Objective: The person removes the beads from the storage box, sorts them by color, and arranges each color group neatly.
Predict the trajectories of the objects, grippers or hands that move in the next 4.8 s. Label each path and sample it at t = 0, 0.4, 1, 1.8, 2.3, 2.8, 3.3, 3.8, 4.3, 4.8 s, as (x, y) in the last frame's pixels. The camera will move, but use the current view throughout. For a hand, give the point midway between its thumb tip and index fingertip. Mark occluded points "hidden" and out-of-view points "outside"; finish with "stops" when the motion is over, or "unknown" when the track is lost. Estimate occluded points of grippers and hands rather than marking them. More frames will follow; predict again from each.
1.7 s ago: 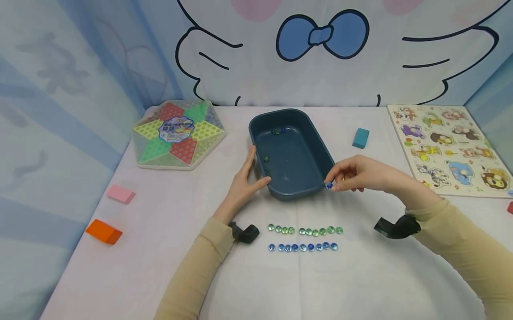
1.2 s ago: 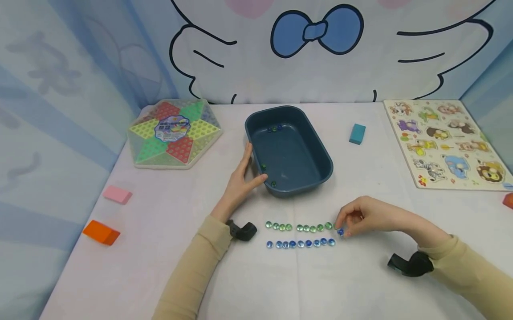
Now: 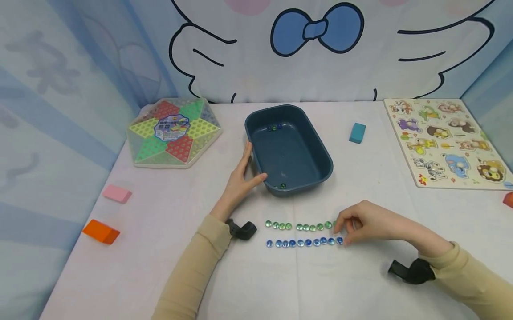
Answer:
light blue glass bead: (285, 126) (285, 126) hidden hidden hidden hidden hidden hidden (258, 126) (288, 132)
right hand: (339, 238) (328, 207) (285, 132) (273, 123) (271, 126) (270, 130) (261, 134) (254, 139) (259, 126) (289, 134)

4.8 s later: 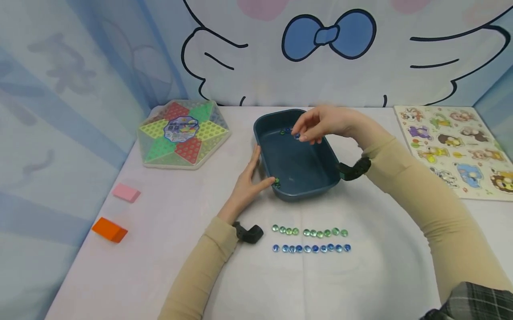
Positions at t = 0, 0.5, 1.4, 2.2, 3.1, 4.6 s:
light blue glass bead: (297, 136) (343, 187) (359, 245) stops
blue glass bead: (289, 131) (289, 131) (289, 131) (289, 131) (289, 131) (274, 136)
right hand: (298, 138) (343, 189) (357, 245) (357, 242) (300, 141) (278, 138)

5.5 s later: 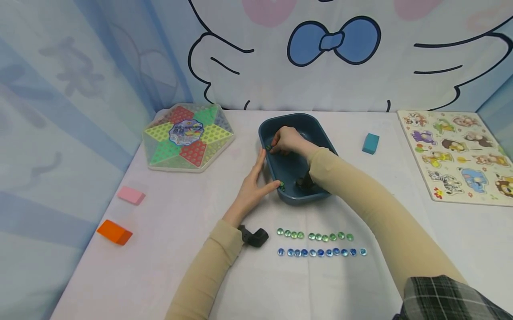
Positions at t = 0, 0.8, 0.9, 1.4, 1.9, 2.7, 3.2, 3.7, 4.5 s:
blue glass bead: (272, 147) (277, 144) (278, 143) (296, 148) (348, 202) (375, 248) stops
right hand: (274, 150) (279, 147) (280, 144) (297, 151) (348, 204) (373, 248) (373, 248) (347, 201) (276, 138)

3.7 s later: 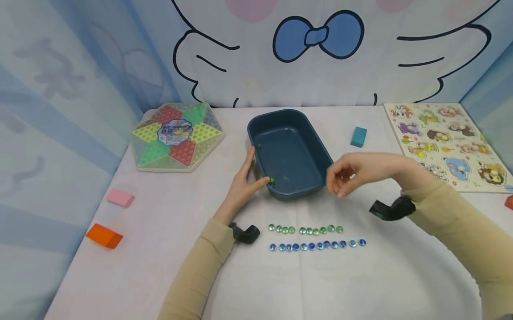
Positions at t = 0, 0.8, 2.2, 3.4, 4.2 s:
green glass bead: (259, 147) (259, 147) (264, 139) (326, 160) (353, 226)
right hand: (334, 194) (265, 135) (265, 140) (328, 163) (353, 226)

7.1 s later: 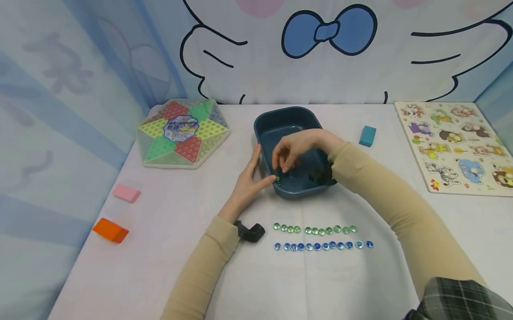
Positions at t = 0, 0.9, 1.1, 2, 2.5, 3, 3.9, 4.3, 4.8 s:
green glass bead: (277, 178) (278, 179) (278, 178) (297, 161) (342, 184) (366, 221) (364, 226) stops
right hand: (280, 170) (278, 177) (278, 177) (298, 162) (343, 183) (366, 220) (362, 226) (362, 221) (338, 186)

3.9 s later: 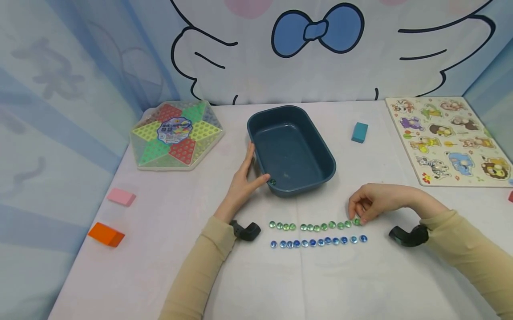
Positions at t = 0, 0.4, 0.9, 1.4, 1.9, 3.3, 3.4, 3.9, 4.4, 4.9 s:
dark green glass bead: (273, 181) (273, 181) (273, 181) (273, 181) (273, 181) (273, 181) (273, 181) (275, 177) (288, 165) (317, 171)
right hand: (355, 221) (354, 216) (330, 182) (282, 159) (275, 174) (275, 181) (275, 181) (277, 177) (289, 166) (319, 171)

